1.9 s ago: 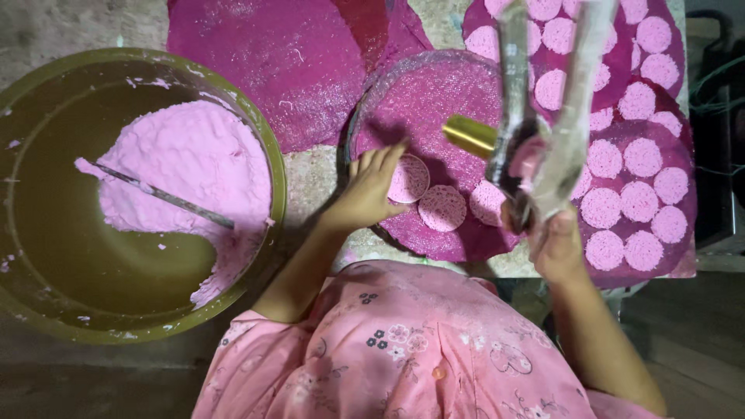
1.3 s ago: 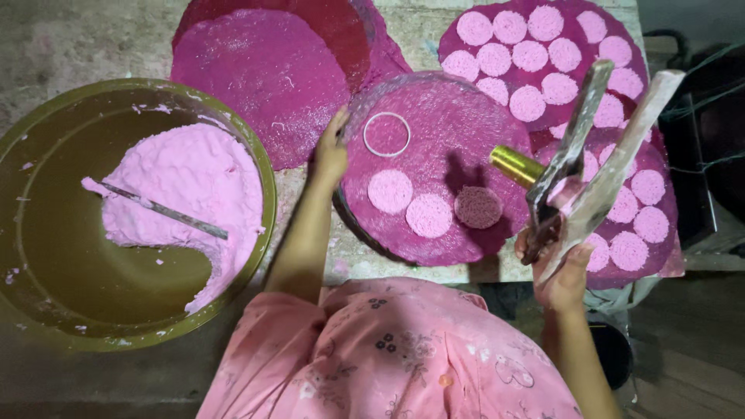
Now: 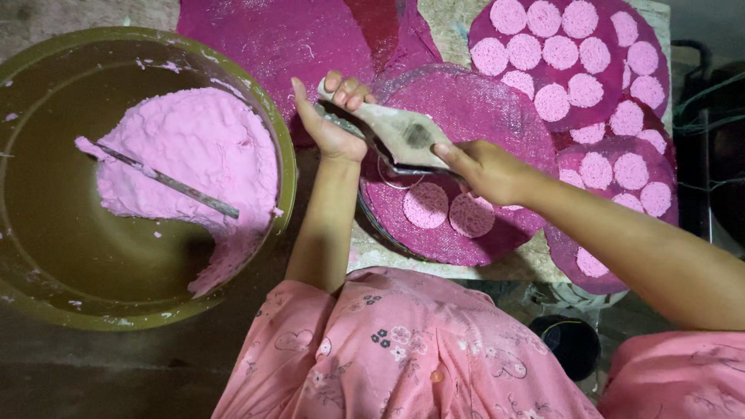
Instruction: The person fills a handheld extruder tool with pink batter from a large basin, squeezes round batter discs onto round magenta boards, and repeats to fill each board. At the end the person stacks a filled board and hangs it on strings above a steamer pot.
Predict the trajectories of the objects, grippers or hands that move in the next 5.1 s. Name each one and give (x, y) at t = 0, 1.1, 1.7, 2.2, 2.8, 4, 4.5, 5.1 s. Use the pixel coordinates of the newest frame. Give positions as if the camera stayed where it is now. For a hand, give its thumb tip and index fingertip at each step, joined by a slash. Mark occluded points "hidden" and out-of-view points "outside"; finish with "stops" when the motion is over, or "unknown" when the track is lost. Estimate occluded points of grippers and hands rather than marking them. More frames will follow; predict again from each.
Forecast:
handheld batter extruder with brass nozzle: (405, 137) (420, 124) (415, 119) (477, 110) (565, 173) (259, 366) (208, 235) (203, 226)
small white ring mold: (400, 169) (400, 169) (400, 169) (402, 165) (407, 143) (412, 109) stops
left hand: (292, 81)/(328, 94) (321, 68)/(349, 82) (318, 70)/(369, 70) (371, 169)/(376, 130) (404, 170)/(403, 96) (245, 352)/(269, 317) (155, 272)/(189, 272) (228, 266)/(238, 254)
right hand: (439, 147)/(453, 178) (452, 132)/(467, 153) (452, 130)/(452, 150) (511, 144)/(486, 166) (579, 210)/(533, 206) (298, 380)/(322, 336) (294, 173)/(284, 179) (232, 264)/(208, 260)

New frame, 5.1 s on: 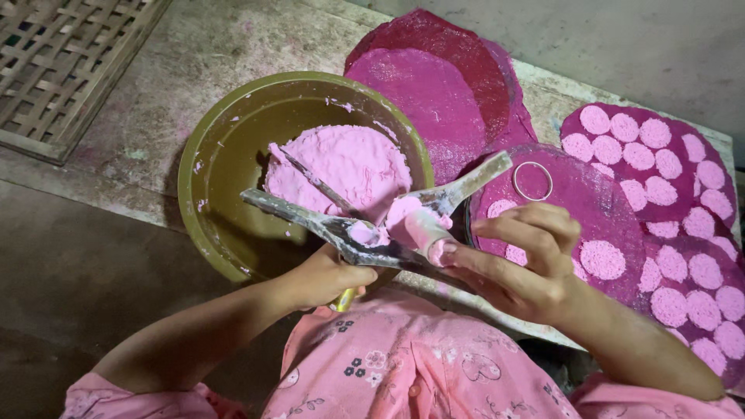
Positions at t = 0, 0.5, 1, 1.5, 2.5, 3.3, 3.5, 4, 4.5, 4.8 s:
handheld batter extruder with brass nozzle: (390, 233) (377, 230) (285, 211) (250, 221) (248, 227) (322, 214) (282, 188) (263, 169) (315, 187) (317, 211)
long thin metal spatula: (314, 182) (314, 182) (314, 182) (293, 165) (372, 265) (403, 216) (391, 193) (378, 198) (404, 198) (406, 215)
left hand: (373, 275)/(378, 267) (368, 269)/(371, 266) (291, 247)/(293, 234) (283, 246)/(276, 235) (282, 246)/(274, 231) (340, 226)/(336, 181) (315, 203)/(314, 184) (296, 185)/(271, 141) (308, 186)/(287, 141) (336, 223)/(334, 182)
right hand: (446, 262)/(452, 250) (431, 253)/(434, 249) (443, 179)/(434, 178) (332, 200)/(329, 184) (397, 278)/(390, 273) (377, 233)/(365, 217) (424, 210)/(416, 193) (384, 214)/(369, 196) (410, 201)/(400, 199) (363, 232)/(362, 218)

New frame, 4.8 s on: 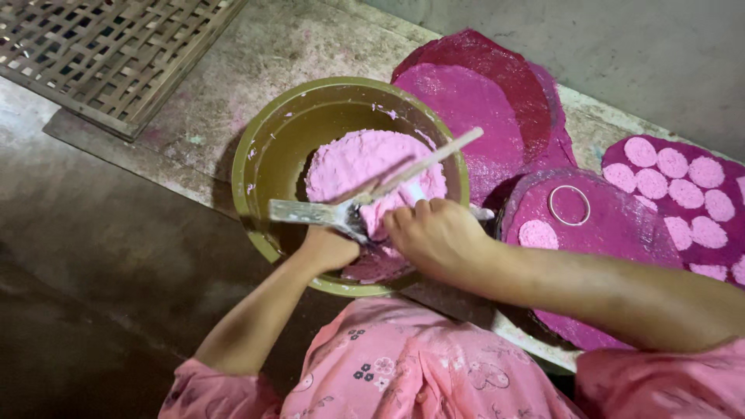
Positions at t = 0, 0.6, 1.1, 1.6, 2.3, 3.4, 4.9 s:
handheld batter extruder with brass nozzle: (359, 207) (347, 202) (352, 203) (343, 198) (306, 157) (320, 141) (604, 347)
long thin metal spatula: (448, 215) (449, 205) (450, 216) (439, 193) (385, 227) (408, 173) (409, 245)
left hand: (375, 220)/(378, 181) (378, 234)/(370, 184) (371, 223)/(368, 170) (367, 217)/(365, 177) (330, 174)/(303, 125) (346, 188)/(342, 175) (580, 358)/(568, 315)
right hand: (403, 229)/(403, 216) (406, 218)/(400, 201) (399, 226)/(395, 211) (438, 206)/(426, 196) (396, 240)/(379, 208) (405, 178)/(402, 157) (669, 397)/(736, 406)

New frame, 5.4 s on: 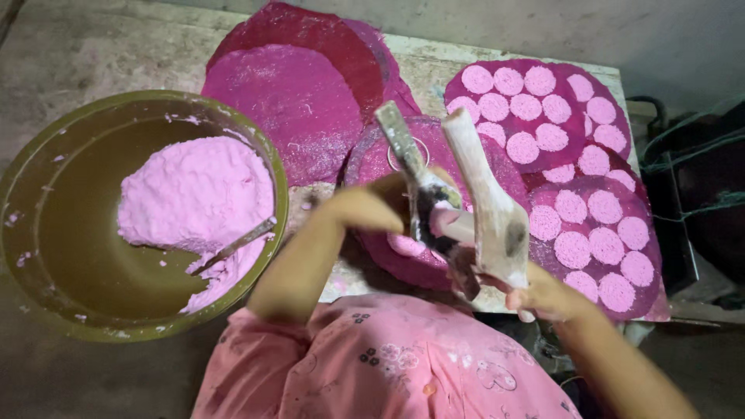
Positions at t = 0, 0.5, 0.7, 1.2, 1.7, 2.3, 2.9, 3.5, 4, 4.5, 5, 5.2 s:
handheld batter extruder with brass nozzle: (466, 221) (545, 218) (537, 204) (511, 202) (439, 217) (413, 184) (417, 177) (416, 180) (403, 171) (529, 205) (561, 222) (574, 226)
small white ring mold: (409, 155) (409, 155) (409, 155) (386, 213) (384, 211) (382, 208) (382, 208) (382, 208) (382, 208) (390, 212) (390, 209) (410, 196)
left hand: (414, 239)/(444, 181) (361, 183)/(357, 174) (378, 233)/(333, 200) (380, 253)/(389, 227) (351, 160)/(385, 125) (322, 134)/(336, 127) (345, 122)/(353, 123) (338, 129)/(352, 128) (327, 108)/(351, 108) (397, 223)/(407, 208) (389, 239)/(386, 179) (406, 227)/(405, 167)
right hand: (514, 301)/(461, 260) (535, 298)/(509, 242) (529, 280)/(507, 227) (509, 271)/(486, 228) (505, 236)/(463, 260) (466, 209)/(464, 250) (456, 200)/(462, 227) (451, 203)/(453, 232) (439, 197)/(428, 189) (544, 257)/(515, 219) (583, 277)/(540, 254) (589, 285)/(544, 257)

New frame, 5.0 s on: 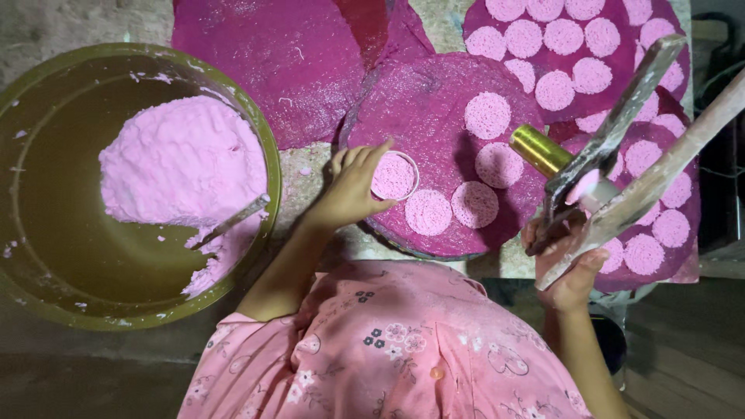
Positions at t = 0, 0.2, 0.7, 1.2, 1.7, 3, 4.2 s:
handheld batter extruder with brass nozzle: (594, 192) (608, 198) (584, 194) (467, 140) (474, 140) (467, 126) (613, 197)
small white ring mold: (393, 176) (417, 160) (446, 167) (443, 168) (443, 168) (443, 168) (447, 156)
left hand: (394, 205)/(389, 138) (413, 192)/(411, 123) (465, 176)/(452, 113) (364, 64)/(393, 84) (394, 78)/(406, 94) (390, 71)/(422, 79) (452, 181)/(439, 118)
right hand: (612, 259)/(564, 226) (618, 269)/(568, 230) (606, 259)/(551, 225) (509, 160)/(519, 201) (508, 158)/(522, 175) (504, 159)/(500, 161) (622, 249)/(573, 242)

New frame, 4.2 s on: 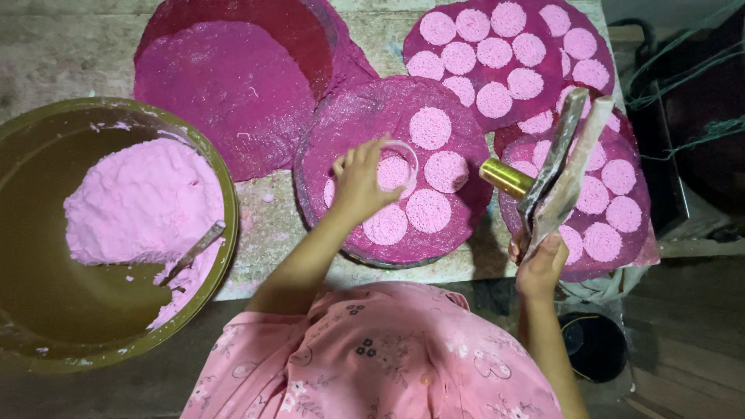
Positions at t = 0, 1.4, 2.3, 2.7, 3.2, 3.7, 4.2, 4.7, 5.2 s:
handheld batter extruder with brass nozzle: (549, 189) (131, 275) (6, 308) outside (112, 258) (49, 256) outside (32, 243) (24, 277)
small white ring mold: (393, 169) hidden (326, 137) stops
long thin metal spatula: (193, 251) hidden (194, 269) (166, 296) (104, 266) (37, 276) (104, 271) (100, 231) (42, 246)
left hand: (404, 192)/(383, 135) (91, 323)/(111, 305) (48, 293)/(13, 283) (37, 289)/outside (135, 261)/(104, 230) (84, 257)/(34, 236) outside (43, 246)/outside (61, 269)/(17, 248)
right hand: (563, 236)/(524, 236) (184, 171)/(164, 172) (232, 263)/(205, 259) (210, 293)/(193, 275) (135, 284)/(103, 271) (76, 283)/(45, 258) (147, 260)/(99, 254) (123, 230)/(128, 216) (95, 246)/(73, 236)

